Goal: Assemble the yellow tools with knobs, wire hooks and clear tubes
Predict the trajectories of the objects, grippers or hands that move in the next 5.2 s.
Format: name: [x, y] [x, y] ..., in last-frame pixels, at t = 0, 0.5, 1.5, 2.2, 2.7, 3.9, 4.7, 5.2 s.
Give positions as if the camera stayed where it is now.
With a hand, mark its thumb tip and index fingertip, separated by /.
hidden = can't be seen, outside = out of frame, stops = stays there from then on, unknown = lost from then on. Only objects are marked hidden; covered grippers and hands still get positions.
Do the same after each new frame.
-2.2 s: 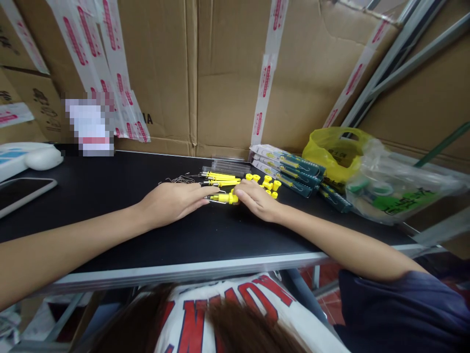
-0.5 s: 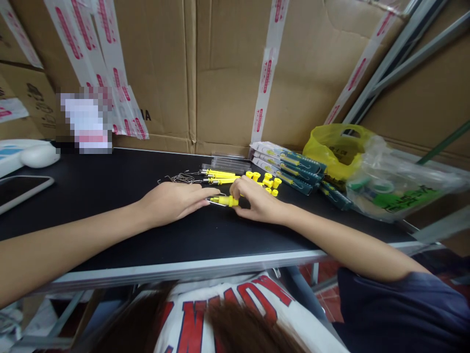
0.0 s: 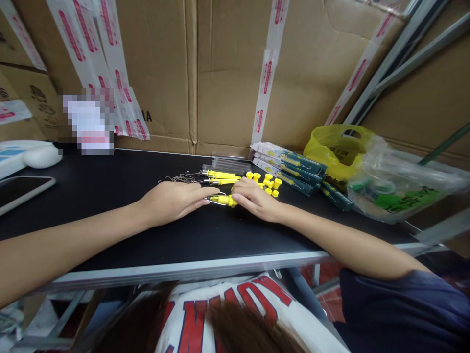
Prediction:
yellow tool shaft with metal tip: [216, 199] [216, 197] [216, 195] [215, 195] [215, 195] [206, 195] [213, 185] [213, 183]
yellow end knob: [235, 201] [235, 198] [236, 196] [235, 195] [233, 195] [261, 175] hidden hidden
yellow tube cap: [228, 200] [227, 197] [228, 195] [226, 195] [225, 195] [224, 195] [224, 184] [226, 179]
bent wire hook: [217, 204] [217, 201] [217, 200] [217, 199] [216, 199] [213, 199] [220, 196] [225, 191]
left hand: [206, 201]/[216, 191] [206, 199]/[215, 189] [205, 198]/[215, 188] [205, 198]/[213, 188] [204, 196]/[214, 187] [204, 199]/[211, 185] [201, 193]/[215, 178] [205, 194]/[222, 179]
right hand: [232, 195]/[238, 206] [231, 205]/[237, 197] [235, 192]/[237, 203] [234, 194]/[236, 200] [231, 203]/[234, 190] [264, 179]/[261, 178] [225, 197]/[224, 203] [224, 189]/[226, 199]

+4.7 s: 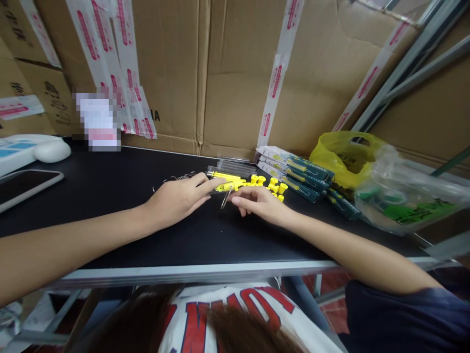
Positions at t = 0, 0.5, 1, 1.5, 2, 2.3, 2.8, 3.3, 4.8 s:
yellow tube cap: [230, 186] [232, 182] [233, 186] [232, 187] [234, 186] [232, 192] [223, 184] [220, 187] [219, 187]
bent wire hook: [225, 199] [231, 194] [232, 196] [233, 198] [235, 201] [234, 204] [225, 198] [224, 200] hidden
left hand: [207, 194]/[221, 181] [210, 196]/[229, 181] [207, 199]/[225, 187] [208, 199]/[226, 185] [210, 199]/[225, 182] [216, 200]/[223, 188] [214, 190]/[212, 185] [211, 192]/[211, 186] [211, 194]/[212, 188]
right hand: [232, 200]/[229, 206] [230, 192]/[232, 202] [231, 201]/[232, 205] [229, 202]/[229, 202] [231, 193]/[230, 190] [226, 195]/[231, 199] [221, 188]/[223, 196] [215, 187]/[218, 196] [217, 199]/[222, 204]

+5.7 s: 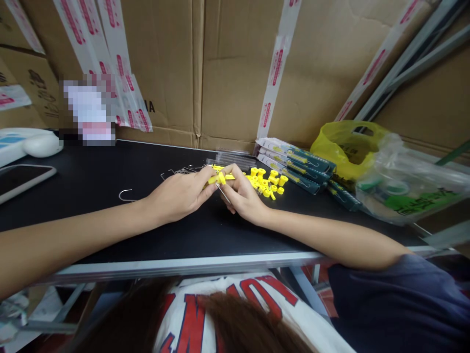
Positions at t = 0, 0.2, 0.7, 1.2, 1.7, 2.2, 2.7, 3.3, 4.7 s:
yellow tool shaft with metal tip: [211, 180] [211, 180] [209, 183] [206, 185] [207, 187] [196, 168] [168, 193] stops
yellow tube cap: [221, 178] [220, 177] [218, 181] [218, 185] [216, 188] [206, 165] [211, 191] [214, 192] [229, 185]
bent wire hook: [225, 195] [225, 194] [223, 194] [222, 199] [222, 200] [224, 189] [189, 168] [195, 169] hidden
left hand: [215, 184]/[209, 181] [215, 184]/[208, 182] [212, 186]/[207, 181] [211, 189]/[208, 185] [207, 191]/[213, 180] [202, 174]/[197, 168] [207, 195]/[202, 192] [208, 196]/[207, 191] [208, 197]/[206, 193]
right hand: [218, 181]/[223, 181] [216, 180]/[219, 179] [213, 181]/[216, 185] [216, 186]/[215, 187] [216, 186]/[215, 187] [218, 179]/[217, 182] [194, 165]/[184, 166] [199, 162]/[197, 162] [231, 186]/[230, 181]

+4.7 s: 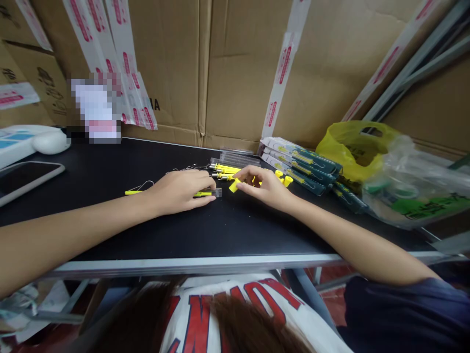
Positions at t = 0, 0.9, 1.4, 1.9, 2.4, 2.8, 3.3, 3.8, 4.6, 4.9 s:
yellow tool shaft with metal tip: [173, 193] [161, 191] stops
yellow tube cap: [234, 185] [239, 183] [232, 187] [229, 188] [229, 187] [229, 188] [229, 189] [275, 157] hidden hidden
clear plastic tube: [209, 193] [198, 191] [191, 189] stops
left hand: [213, 197]/[211, 193] [220, 204]/[225, 195] [232, 233]/[218, 226] [232, 235]/[217, 223] [232, 236]/[219, 223] [230, 206]/[217, 205] [225, 196]/[217, 191] [225, 199]/[217, 194] [225, 197]/[220, 195] [229, 199]/[223, 201]
right hand: [236, 187]/[235, 182] [238, 175]/[243, 179] [232, 179]/[237, 181] [230, 180]/[234, 182] [230, 180]/[234, 182] [231, 180]/[235, 183] [230, 181]/[235, 183] [273, 160]/[272, 155] [254, 176]/[250, 169] [231, 202]/[231, 201]

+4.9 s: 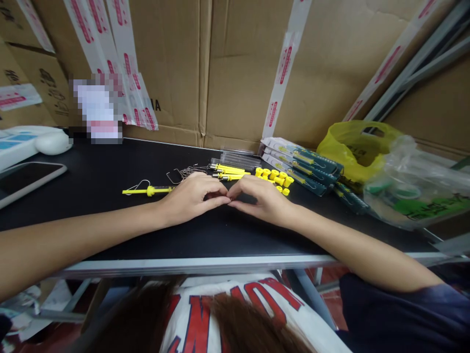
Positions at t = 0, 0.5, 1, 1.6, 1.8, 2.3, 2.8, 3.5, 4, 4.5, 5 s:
yellow tool shaft with metal tip: [162, 190] [157, 191] [164, 190] [185, 184] [209, 183] [203, 185] [202, 187] [196, 183] [194, 186] [193, 186] [193, 190]
clear plastic tube: [192, 189] [192, 189] [194, 190] [214, 183] [236, 184] [230, 186] [236, 187] [270, 147] [253, 132] [234, 147] [238, 154]
small yellow disc: hidden hidden hidden hidden hidden hidden hidden [219, 174] [214, 187] [215, 185] [216, 190]
left hand: [230, 199]/[224, 201] [229, 195]/[230, 191] [178, 196]/[180, 184] [187, 189]/[188, 185] [209, 188]/[210, 184] [211, 188]/[212, 181] [211, 194]/[209, 183] [207, 187]/[203, 184] [207, 189]/[203, 187] [207, 188]/[208, 186] [213, 190]/[213, 189]
right hand: [232, 202]/[232, 202] [245, 184]/[246, 182] [277, 178]/[276, 178] [252, 181]/[248, 174] [240, 193]/[237, 181] [240, 193]/[238, 185] [242, 193]/[242, 182] [281, 143]/[284, 139] [249, 138]/[243, 128] [239, 151]/[228, 148] [228, 188]/[219, 179]

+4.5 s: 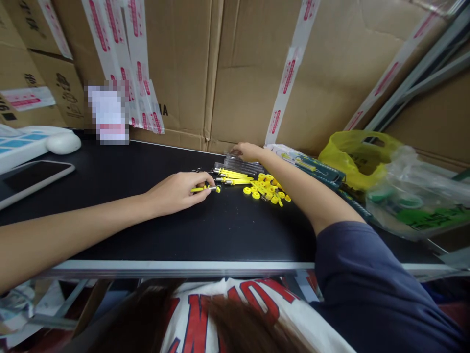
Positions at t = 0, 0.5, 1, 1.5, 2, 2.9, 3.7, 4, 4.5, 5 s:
yellow tool shaft with metal tip: [198, 189] [198, 193] [203, 198] [201, 195] [201, 195] [206, 193] [202, 197] [201, 193] [217, 178] [220, 170]
small yellow disc: [218, 189] [220, 194] [225, 200] [225, 192] [224, 196] [230, 188] [259, 182] [262, 182] hidden hidden
left hand: [211, 192]/[212, 189] [216, 194]/[217, 193] [221, 199]/[220, 198] [220, 195]/[217, 193] [220, 196]/[220, 197] [216, 198]/[216, 194] [217, 202]/[219, 197] [217, 195]/[219, 191] [205, 165]/[199, 164] [206, 164]/[195, 164]
right hand: [241, 156]/[231, 154] [232, 192]/[223, 183] [221, 211]/[224, 199] [227, 198]/[226, 198] [228, 197]/[228, 204] [230, 186]/[237, 203] [254, 183]/[258, 184] [258, 182]/[262, 181] [235, 202]/[232, 192] [236, 185]/[243, 180]

